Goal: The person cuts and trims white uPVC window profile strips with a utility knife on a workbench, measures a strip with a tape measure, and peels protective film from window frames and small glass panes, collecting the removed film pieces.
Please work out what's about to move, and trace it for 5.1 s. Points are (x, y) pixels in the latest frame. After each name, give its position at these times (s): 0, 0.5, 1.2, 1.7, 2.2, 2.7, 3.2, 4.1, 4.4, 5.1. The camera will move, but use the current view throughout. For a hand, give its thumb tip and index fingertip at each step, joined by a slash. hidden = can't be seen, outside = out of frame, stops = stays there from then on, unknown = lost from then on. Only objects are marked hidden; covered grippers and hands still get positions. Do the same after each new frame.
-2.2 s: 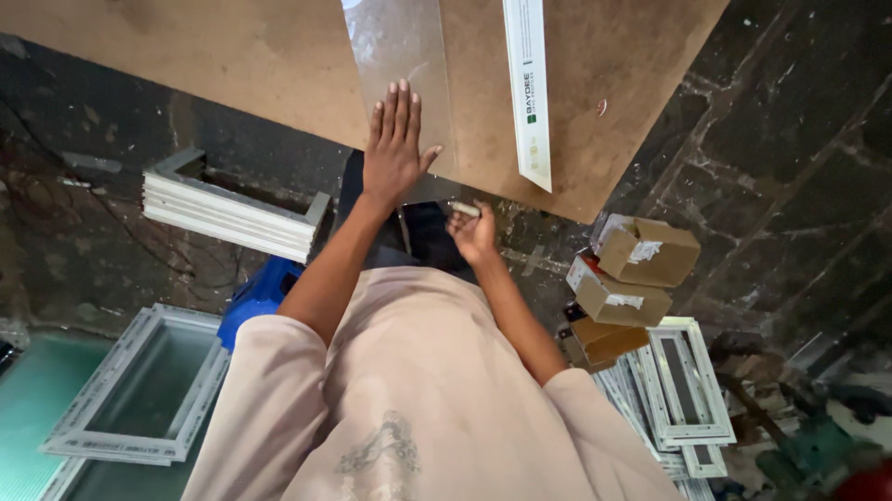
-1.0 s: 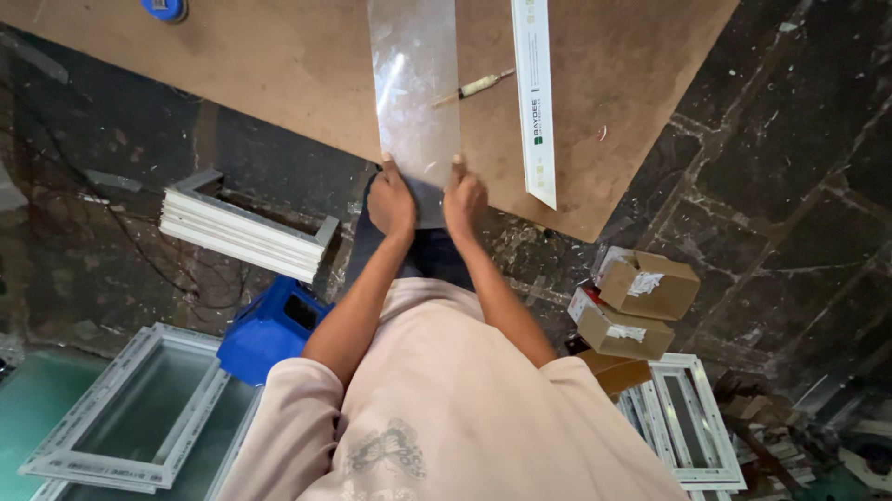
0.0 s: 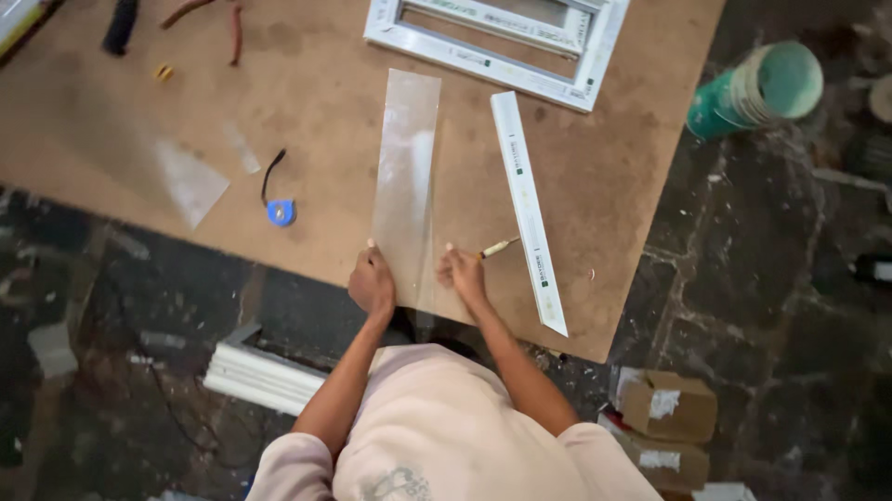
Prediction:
wide rectangular glass pane: (407, 181) (516, 126) (493, 27) (485, 21) (486, 20) (485, 17) (490, 22) (494, 20) (492, 17) (495, 7)
long narrow glass strip: (443, 209) (421, 182) stops
left hand: (371, 242)/(377, 255) (444, 232)/(437, 228) (397, 79)/(369, 53) (398, 86)/(370, 62) (392, 95)/(364, 68) (391, 91)/(365, 68) (393, 97)/(365, 70) (395, 93)/(370, 67) (396, 93)/(369, 69) (386, 87)/(361, 67)
right hand: (442, 240)/(436, 256) (508, 172)/(497, 182) (512, 22)/(539, 42) (501, 8)/(529, 29) outside/(516, 11) outside/(512, 5) (483, 3)/(514, 22) (485, 36)/(503, 39) (497, 13)/outside (524, 1)/outside

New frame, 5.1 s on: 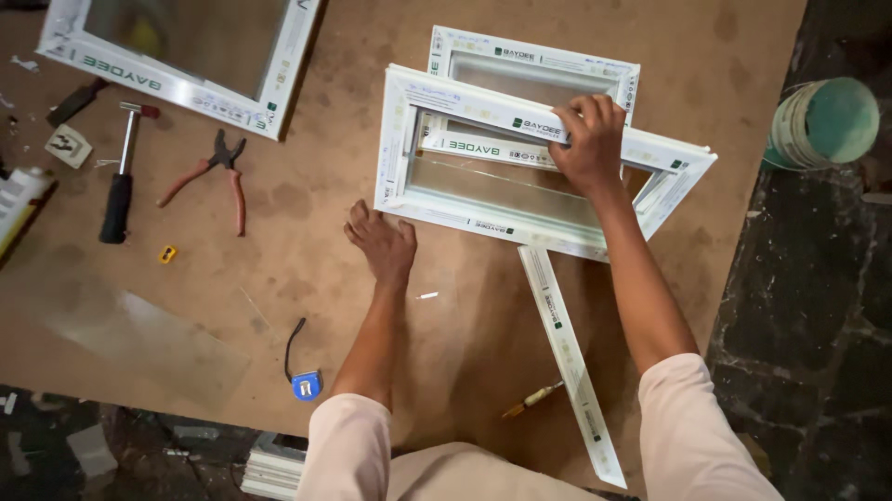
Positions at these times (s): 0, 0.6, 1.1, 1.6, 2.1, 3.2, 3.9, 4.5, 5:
glass cutter with cream and brass handle: (534, 398) (534, 398) (534, 398) (534, 398) (528, 402) (420, 461) (414, 462) (449, 454) (444, 438)
long narrow glass strip: (453, 340) (453, 340) (453, 340) (453, 340) (454, 354) (420, 368) (421, 368) (424, 383) (418, 387)
small white uPVC window frame: (537, 164) (524, 160) (505, 198) stops
left hand: (403, 220)/(376, 205) (406, 221)/(378, 203) (404, 221)/(374, 197) (432, 339)/(417, 329) (477, 440)/(477, 452) (392, 430)/(403, 428) (393, 425)/(401, 421) (401, 447)/(408, 444) (394, 449)/(401, 445)
right hand: (555, 140)/(556, 112) (549, 128)/(548, 101) (521, 206)/(533, 184) (534, 432)/(539, 427) (534, 394)/(530, 380) (425, 435)/(416, 430) (424, 435)/(408, 429) (460, 427)/(448, 423) (451, 413)/(443, 407)

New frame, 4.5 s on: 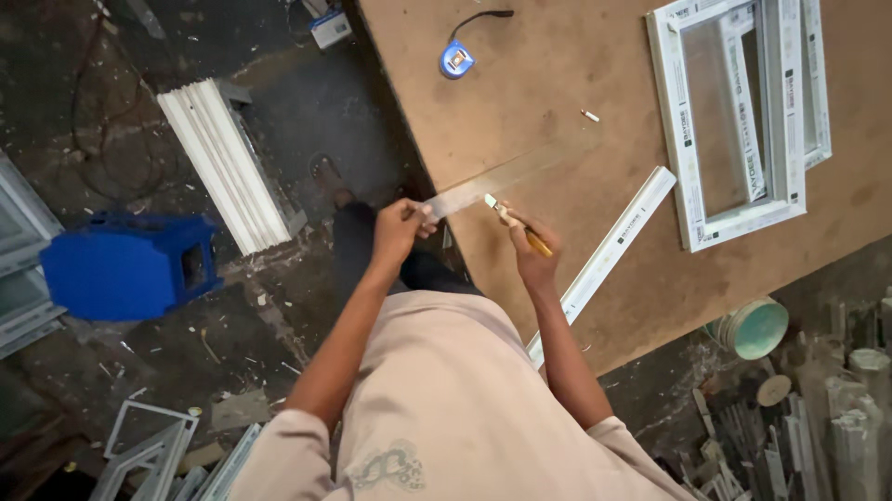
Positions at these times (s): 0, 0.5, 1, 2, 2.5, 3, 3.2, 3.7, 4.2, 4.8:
glass cutter with cream and brass handle: (516, 224) (502, 217) (493, 208) (529, 209) (521, 220) (511, 223) (502, 225) (494, 211) (496, 206) (494, 230)
long narrow glass strip: (513, 173) (490, 174) (510, 166) (520, 163) (523, 161) (514, 163) (499, 172) (502, 169) (497, 170) (524, 150)
small rectangular glass piece: hidden hidden hidden hidden (459, 129) (459, 105) stops
left hand: (424, 200)/(428, 205) (409, 197)/(413, 202) (409, 191)/(413, 195) (448, 184)/(427, 188) (448, 141)/(411, 126) (441, 198)/(435, 205) (447, 197)/(442, 204) (447, 200)/(439, 205) (446, 197)/(439, 202) (460, 168)/(427, 136)
right hand: (512, 225)/(506, 213) (500, 214)/(496, 205) (489, 211)/(491, 194) (528, 208)/(523, 199) (535, 214)/(516, 209) (523, 216)/(500, 209) (513, 215)/(491, 211) (502, 203)/(485, 197) (503, 201)/(490, 190) (504, 230)/(489, 222)

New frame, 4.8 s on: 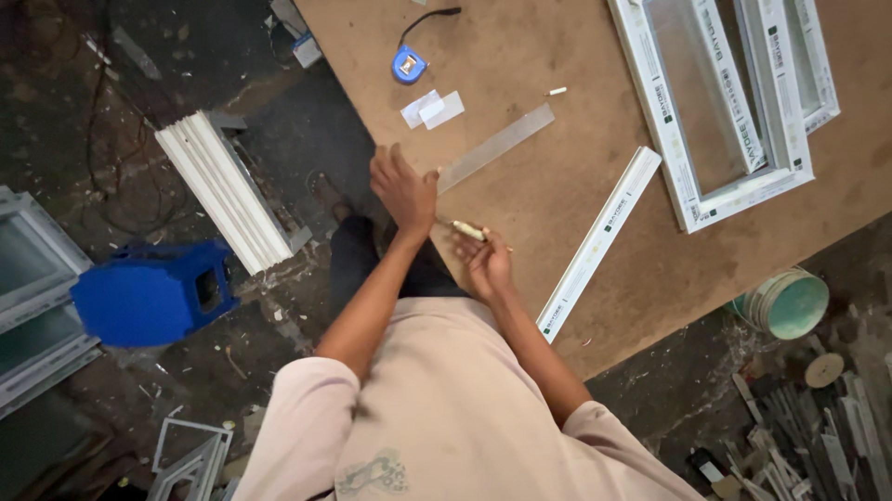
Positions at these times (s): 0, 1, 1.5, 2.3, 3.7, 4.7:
glass cutter with cream and brass handle: (470, 231) (459, 200) (485, 217) (468, 197) (477, 214) (432, 185)
long narrow glass strip: (495, 146) (477, 160) (474, 163) (473, 151) (451, 136) (446, 153)
left hand: (434, 171)/(395, 143) (418, 197)/(400, 195) (417, 196)/(409, 202) (427, 189)/(414, 200) (407, 178)/(369, 162) (401, 171)/(394, 172)
right hand: (486, 229)/(470, 222) (455, 203)/(450, 190) (500, 213)/(485, 214) (484, 191)/(468, 182) (482, 215)/(474, 205) (431, 190)/(427, 178)

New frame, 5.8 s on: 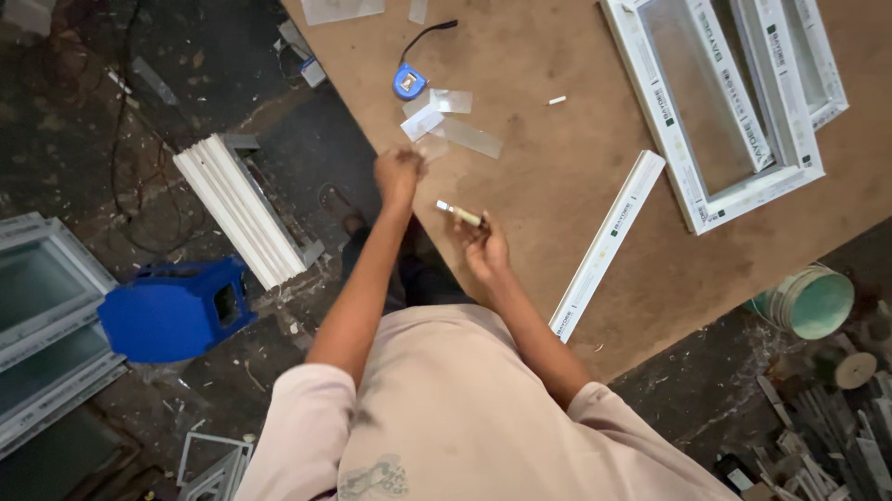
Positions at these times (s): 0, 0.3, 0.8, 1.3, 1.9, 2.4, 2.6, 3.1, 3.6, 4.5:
glass cutter with cream and brass handle: (466, 216) (478, 234) (501, 221) (464, 213) (516, 227) (478, 234) (474, 218) (474, 237) (491, 242) (474, 211)
long narrow glass strip: (466, 136) (466, 136) (468, 185) (469, 184) (470, 188) (445, 184) (462, 177) (478, 153) (486, 162) (462, 190)
left hand: (424, 147)/(421, 144) (442, 117)/(430, 98) (448, 210)/(444, 186) (444, 210)/(436, 189) (440, 203)/(410, 186) (422, 207)/(421, 208) (433, 205)/(431, 208) (443, 149)/(431, 156) (472, 174)/(469, 162) (443, 208)/(398, 184)
right hand: (488, 208)/(469, 205) (499, 229)/(482, 226) (506, 222)/(498, 211) (461, 220)/(458, 205) (515, 230)/(509, 221) (498, 231)/(478, 228) (494, 213)/(478, 210) (492, 229)/(474, 224) (512, 243)/(496, 235) (473, 216)/(469, 202)

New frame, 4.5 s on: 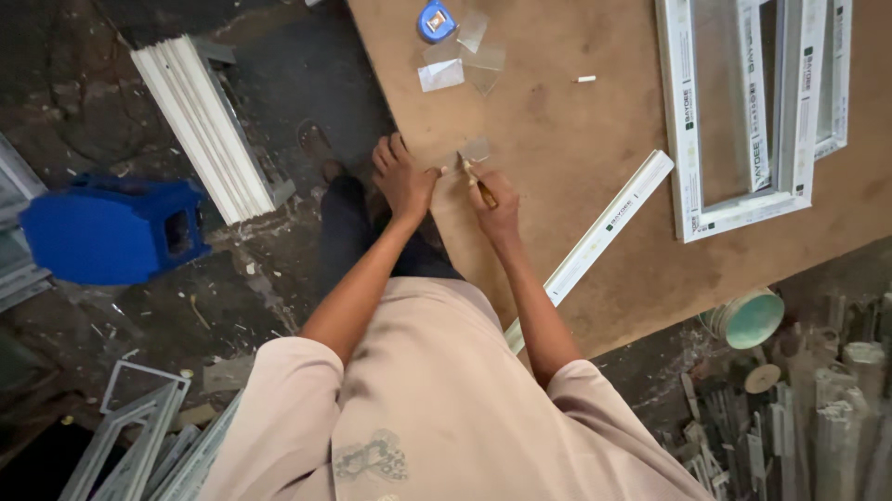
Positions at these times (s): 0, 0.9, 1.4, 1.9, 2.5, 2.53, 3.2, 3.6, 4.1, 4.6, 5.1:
glass cutter with cream and brass handle: (477, 181) (479, 178) (484, 161) (482, 152) (486, 155) (485, 158) (503, 218) (505, 217) (504, 204) (469, 207) (469, 206)
long narrow glass strip: (464, 156) (453, 151) (469, 130) (467, 122) (455, 112) (457, 108) hidden hidden hidden hidden hidden
short glass offcut strip: outside outside outside outside outside outside outside (475, 31) (473, 161) (473, 176) (474, 178)
left hand: (441, 171)/(397, 136) (432, 168)/(430, 176) (442, 148)/(438, 154) (447, 138)/(441, 145) (448, 118)/(443, 123) (449, 113)/(444, 117) outside outside (446, 184)/(447, 173) (438, 187)/(402, 161) (442, 185)/(408, 164)
right hand: (474, 186)/(473, 170) (504, 175)/(485, 170) (504, 154)/(488, 145) (505, 154)/(491, 143) (508, 158)/(496, 145) (508, 160)/(496, 148) (528, 227)/(511, 219) (526, 230)/(515, 216) (511, 207)/(507, 195) (466, 213)/(468, 195) (464, 210)/(466, 195)

